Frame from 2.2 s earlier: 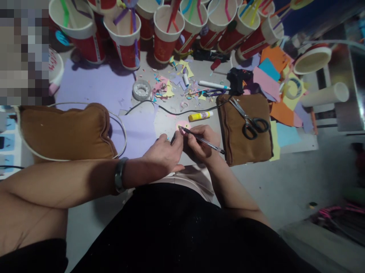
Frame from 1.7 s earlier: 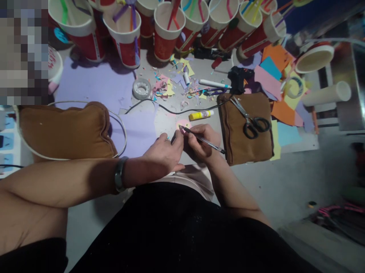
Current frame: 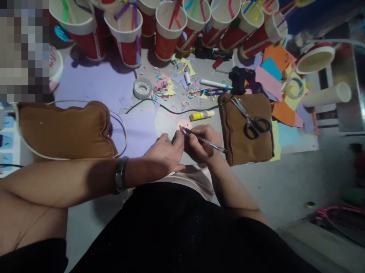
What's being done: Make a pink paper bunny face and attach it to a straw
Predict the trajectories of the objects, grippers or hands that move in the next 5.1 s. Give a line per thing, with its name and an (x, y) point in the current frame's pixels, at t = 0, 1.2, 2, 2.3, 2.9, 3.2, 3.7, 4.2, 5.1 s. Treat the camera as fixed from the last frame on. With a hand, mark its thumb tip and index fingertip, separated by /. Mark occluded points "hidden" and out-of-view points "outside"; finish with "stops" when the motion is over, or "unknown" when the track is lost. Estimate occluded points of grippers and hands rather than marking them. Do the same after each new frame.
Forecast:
black gel pen: (204, 140) (205, 140) (205, 140) (205, 141) (217, 138) stops
right hand: (189, 135)/(191, 134) (190, 134)/(191, 133) (190, 135)/(192, 134) (190, 135)/(193, 134) (201, 130)/(204, 132) (200, 129)/(202, 132) (199, 129)/(202, 131) (198, 129)/(200, 132) (198, 131)/(201, 134)

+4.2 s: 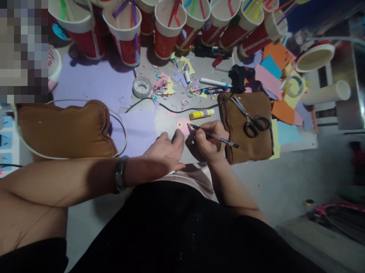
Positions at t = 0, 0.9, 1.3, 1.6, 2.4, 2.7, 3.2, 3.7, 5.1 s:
black gel pen: (214, 135) (215, 136) (214, 136) (214, 136) (214, 136) (214, 136) (215, 137) (215, 137) (224, 137)
right hand: (198, 128)/(200, 131) (198, 129)/(201, 133) (198, 128)/(201, 131) (198, 129)/(200, 132) (199, 129)/(202, 132) (198, 129)/(201, 132) (198, 129)/(201, 132) (199, 129)/(201, 132) (209, 127)/(212, 125)

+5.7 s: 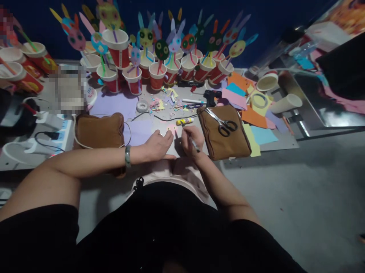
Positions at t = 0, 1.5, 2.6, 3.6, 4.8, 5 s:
black gel pen: (191, 139) (189, 136) (189, 135) (189, 134) (189, 131) (191, 131)
right hand: (184, 132)/(181, 129) (179, 133)/(177, 130) stops

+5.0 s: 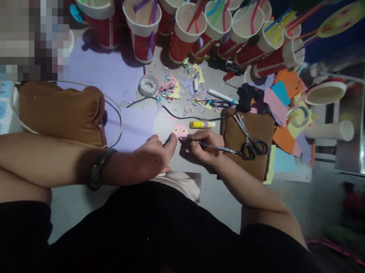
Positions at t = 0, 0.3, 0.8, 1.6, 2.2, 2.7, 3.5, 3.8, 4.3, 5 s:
clear ballpoint pen: hidden hidden hidden hidden hidden hidden (234, 129) (214, 142) (210, 142) (210, 142)
right hand: (190, 142)/(192, 140) (191, 140)/(193, 139) (191, 140)/(191, 139) (191, 97)/(187, 93) (190, 92)/(185, 93) (190, 92)/(184, 94) (205, 127)/(206, 124) (194, 141)/(193, 138) (189, 142)/(190, 139) (188, 142)/(188, 140)

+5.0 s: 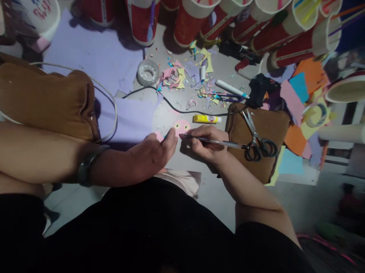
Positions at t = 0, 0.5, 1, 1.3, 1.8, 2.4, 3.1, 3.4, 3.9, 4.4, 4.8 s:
clear ballpoint pen: (214, 141) (214, 141) (214, 140) (216, 141) (217, 140) (219, 139) (220, 137) (220, 136) (229, 141) (222, 144) (214, 143)
right hand: (190, 140)/(189, 137) (189, 140)/(189, 136) (188, 140)/(189, 137) (189, 140)/(189, 137) (190, 140)/(191, 137) (192, 139)/(194, 137) (194, 136)/(196, 136) (194, 136)/(196, 135) (203, 138)/(206, 136) (196, 143)/(200, 141) (189, 140)/(192, 138)

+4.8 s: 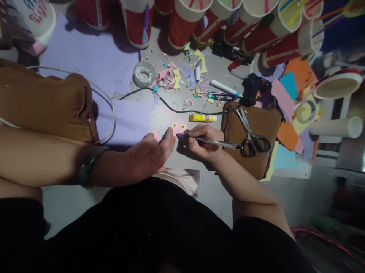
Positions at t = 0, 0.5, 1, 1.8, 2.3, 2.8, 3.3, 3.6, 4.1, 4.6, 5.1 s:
clear ballpoint pen: (210, 141) (208, 141) (214, 139) (215, 138) (216, 137) (211, 140) (207, 140) (207, 140) (208, 140) (233, 137) (189, 111)
right hand: (187, 139)/(189, 137) (184, 139)/(186, 137) (189, 137)/(193, 136) (191, 134)/(194, 136) (193, 134)/(196, 135) (188, 137)/(190, 136) (184, 138)/(186, 136) (184, 138)/(186, 136) (184, 138)/(187, 137) (211, 126)/(214, 121) (186, 88)/(182, 94)

